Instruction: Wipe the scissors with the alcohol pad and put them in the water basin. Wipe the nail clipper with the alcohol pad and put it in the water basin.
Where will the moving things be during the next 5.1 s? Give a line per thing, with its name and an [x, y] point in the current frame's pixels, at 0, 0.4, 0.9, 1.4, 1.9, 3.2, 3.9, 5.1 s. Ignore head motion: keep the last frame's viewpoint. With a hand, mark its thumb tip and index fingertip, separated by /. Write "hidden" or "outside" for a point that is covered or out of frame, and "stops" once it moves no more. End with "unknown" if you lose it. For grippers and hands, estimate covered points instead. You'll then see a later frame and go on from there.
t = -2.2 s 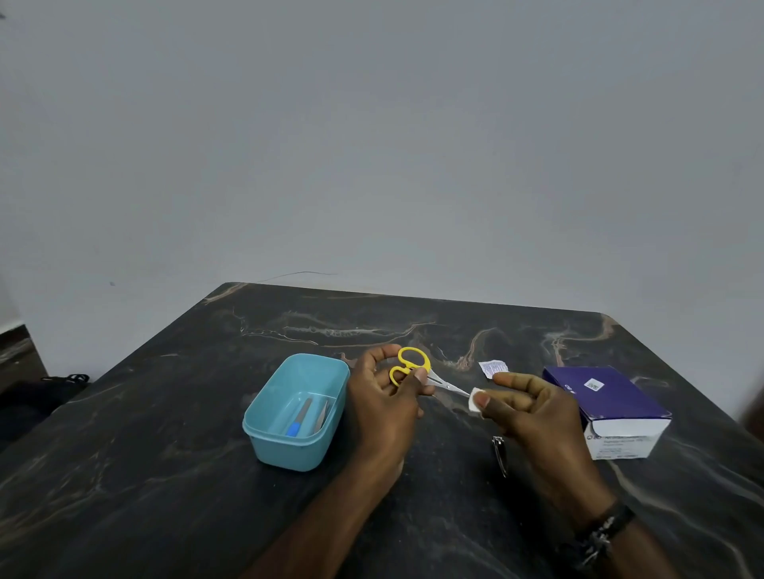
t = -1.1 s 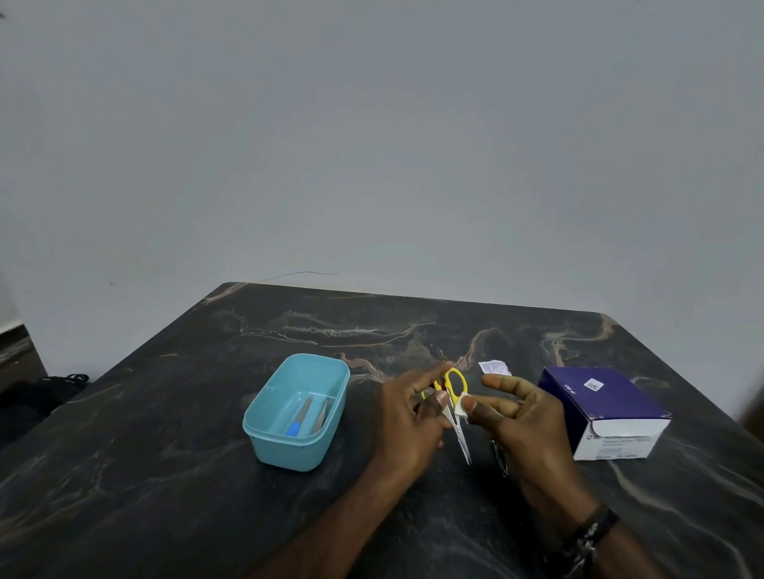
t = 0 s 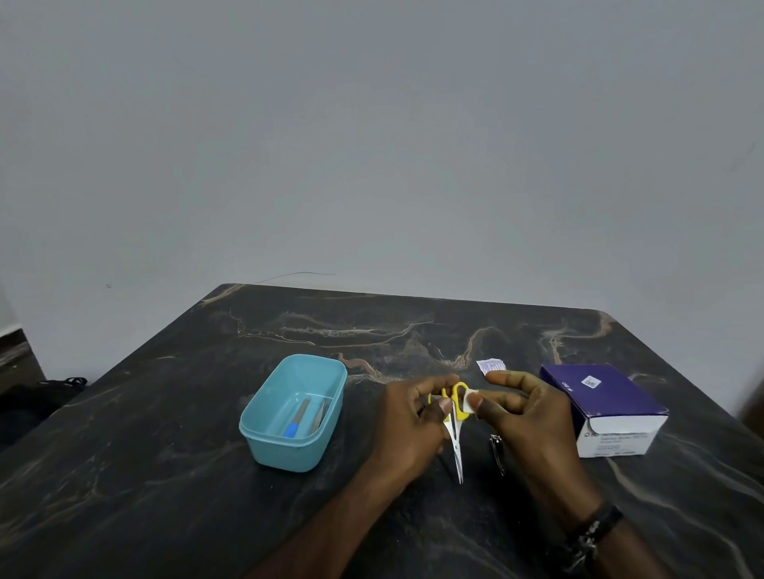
yellow-handled scissors: [455, 426] [459, 444] [445, 440] [451, 441] [463, 445] [305, 397] [292, 420] [292, 420]
white alcohol pad: [470, 401] [472, 399] [454, 407] [459, 399] [464, 395] [500, 374] [510, 367] [490, 379]
metal nail clipper: [497, 454] [497, 454] [497, 454] [497, 454] [497, 454] [497, 454] [497, 454] [438, 387]
left hand: [447, 398]/[458, 377] [453, 404]/[456, 372] [434, 397]/[441, 374] [443, 398]/[449, 382] [459, 412]/[452, 389] [315, 395]/[311, 391] [440, 402]/[439, 388] [446, 373]/[431, 364]
right hand: [470, 398]/[484, 376] [470, 396]/[487, 375] [452, 410]/[462, 379] [458, 402]/[473, 375] [462, 397]/[481, 378] [498, 370]/[520, 358] [515, 366]/[516, 357] [482, 381]/[492, 366]

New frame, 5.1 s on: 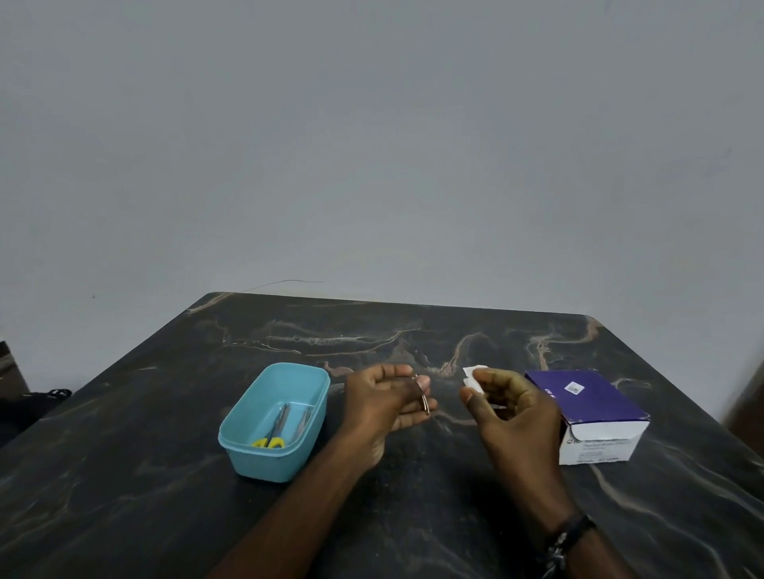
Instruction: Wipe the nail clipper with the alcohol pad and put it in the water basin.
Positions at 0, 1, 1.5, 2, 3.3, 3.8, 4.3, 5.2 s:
white alcohol pad: [472, 387] [438, 403] [435, 413] [453, 400] [472, 390] [458, 389] [459, 383] [462, 391]
metal nail clipper: [421, 395] [435, 396] [430, 402] [441, 442] [453, 410] [449, 408] [451, 414] [453, 415]
left hand: [428, 381]/[414, 372] [437, 390]/[432, 377] [439, 390]/[436, 377] [450, 434]/[447, 433] [461, 413]/[461, 408] [456, 408]/[452, 401] [459, 409]/[460, 402] [464, 411]/[460, 406]
right hand: [464, 389]/[473, 374] [430, 407]/[428, 409] [437, 405]/[429, 418] [454, 399]/[446, 411] [466, 395]/[459, 394] [472, 386]/[453, 389] [459, 395]/[458, 389] [459, 389]/[466, 374]

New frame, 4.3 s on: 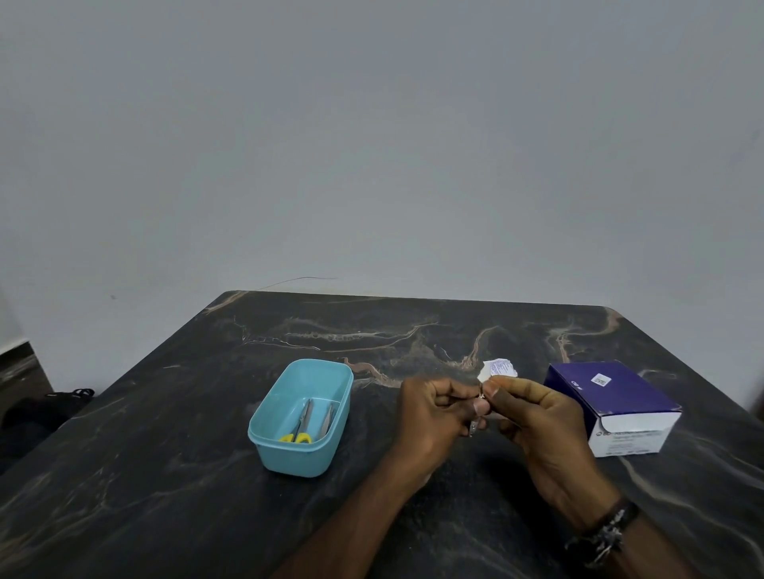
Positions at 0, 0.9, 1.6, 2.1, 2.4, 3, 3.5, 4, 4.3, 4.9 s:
white alcohol pad: [485, 376] [489, 384] [495, 383] [494, 387] [494, 385] [493, 385] [499, 383] [494, 387] [483, 389] [502, 380]
metal nail clipper: [477, 407] [480, 408] [486, 416] [484, 417] [483, 416] [485, 415] [489, 416] [485, 416] [481, 403] [472, 385]
left hand: [486, 403]/[487, 396] [491, 404]/[487, 399] [495, 408]/[487, 409] [494, 408]/[483, 410] [493, 408]/[484, 408] [495, 406]/[484, 406] [500, 412]/[488, 409] [496, 412]/[484, 407] [488, 402]/[475, 401] [487, 397]/[480, 387]
right hand: [486, 388]/[484, 382] [486, 382]/[492, 368] [494, 382]/[502, 362] [491, 388]/[504, 365] [492, 386]/[501, 365] [492, 387]/[501, 365] [499, 383]/[510, 361] [495, 386]/[505, 365] [481, 394]/[490, 375] [501, 380]/[507, 361]

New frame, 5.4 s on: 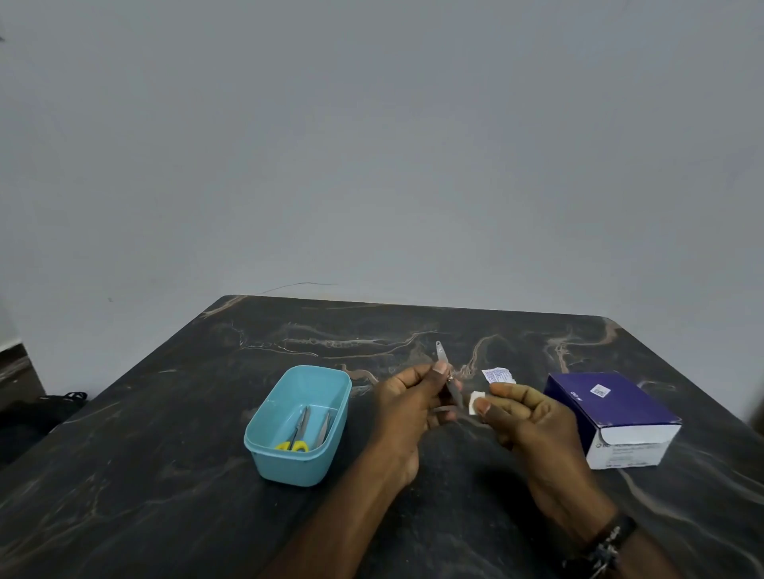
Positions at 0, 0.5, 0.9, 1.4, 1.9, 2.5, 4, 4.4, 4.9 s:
white alcohol pad: [476, 402] [489, 394] [489, 393] [483, 402] [482, 400] [484, 399] [492, 396] [505, 389] [481, 406]
metal nail clipper: [449, 375] [470, 396] [478, 401] [479, 410] [479, 408] [480, 408] [487, 409] [494, 410] [482, 408]
left hand: [444, 363]/[455, 373] [471, 392]/[471, 388] [483, 403]/[475, 386] [484, 410]/[474, 372] [485, 402]/[473, 371] [485, 407]/[475, 375] [490, 416]/[487, 388] [497, 420]/[490, 387] [487, 421]/[482, 380]
right hand: [477, 406]/[483, 387] [491, 398]/[496, 381] [490, 396]/[493, 382] [482, 406]/[489, 382] [481, 407]/[486, 381] [483, 405]/[488, 379] [488, 398]/[495, 378] [500, 393]/[508, 373] [480, 410]/[487, 386]

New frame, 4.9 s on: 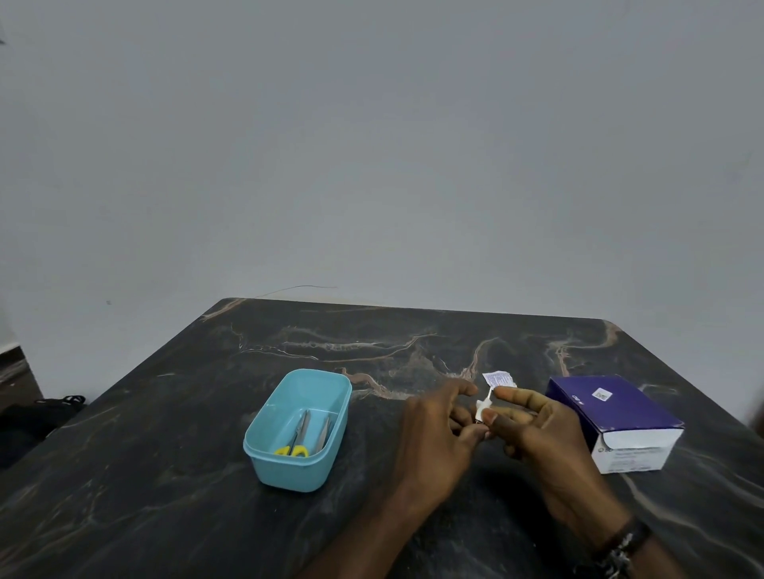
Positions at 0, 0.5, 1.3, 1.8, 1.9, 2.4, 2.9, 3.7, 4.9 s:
white alcohol pad: [482, 409] [487, 405] [481, 412] [494, 402] [492, 403] [502, 393] [492, 398] [494, 399] [477, 428]
metal nail clipper: [483, 412] [485, 415] [483, 412] [475, 404] [475, 399] [469, 401] [472, 408] [469, 415] [474, 406]
left hand: [489, 425]/[483, 384] [498, 429]/[485, 390] [485, 425]/[485, 400] [485, 411]/[478, 398] [484, 406]/[478, 398] [460, 376]/[477, 378] [475, 405]/[477, 385] [473, 394]/[479, 393] [472, 407]/[478, 384]
right hand: [481, 414]/[488, 390] [484, 409]/[494, 385] [477, 414]/[487, 390] [488, 408]/[484, 392] [492, 408]/[479, 394] [501, 389]/[498, 385] [498, 391]/[491, 391] [499, 393]/[492, 393] [472, 416]/[474, 409]

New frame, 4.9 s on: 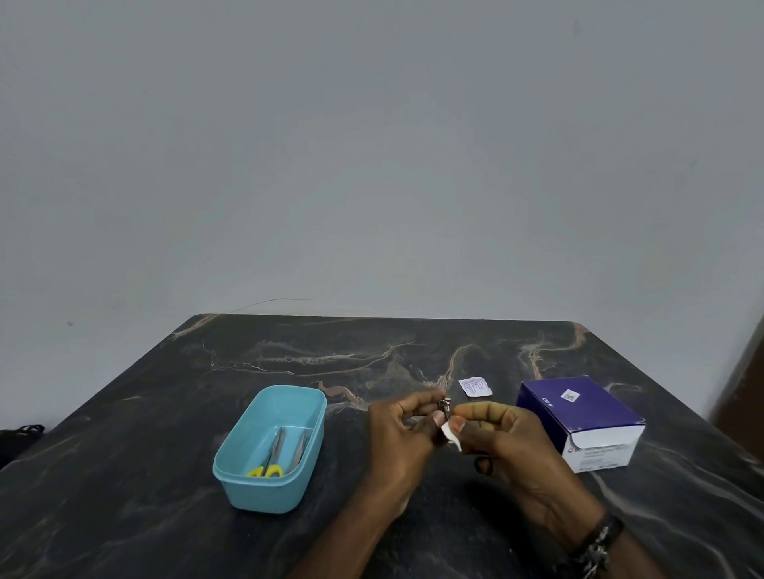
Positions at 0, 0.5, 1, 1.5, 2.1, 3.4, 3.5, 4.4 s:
white alcohol pad: [451, 436] [463, 460] hidden hidden [449, 417] [440, 429] [445, 426] [437, 432]
metal nail clipper: [448, 414] [450, 435] [440, 422] [419, 408] [428, 415] [436, 419] [445, 422] [435, 417]
left hand: [446, 415]/[450, 393] [438, 434]/[448, 420] [443, 428]/[441, 411] [414, 400]/[413, 390] [430, 407]/[427, 390] [431, 404]/[436, 391] [438, 410]/[443, 397] [428, 396]/[434, 388]
right hand: [446, 424]/[448, 417] [454, 450]/[458, 426] [460, 433]/[457, 423] [438, 431]/[449, 413] [451, 410]/[468, 392] [439, 420]/[430, 442] [440, 418]/[431, 440] [434, 425]/[424, 449]

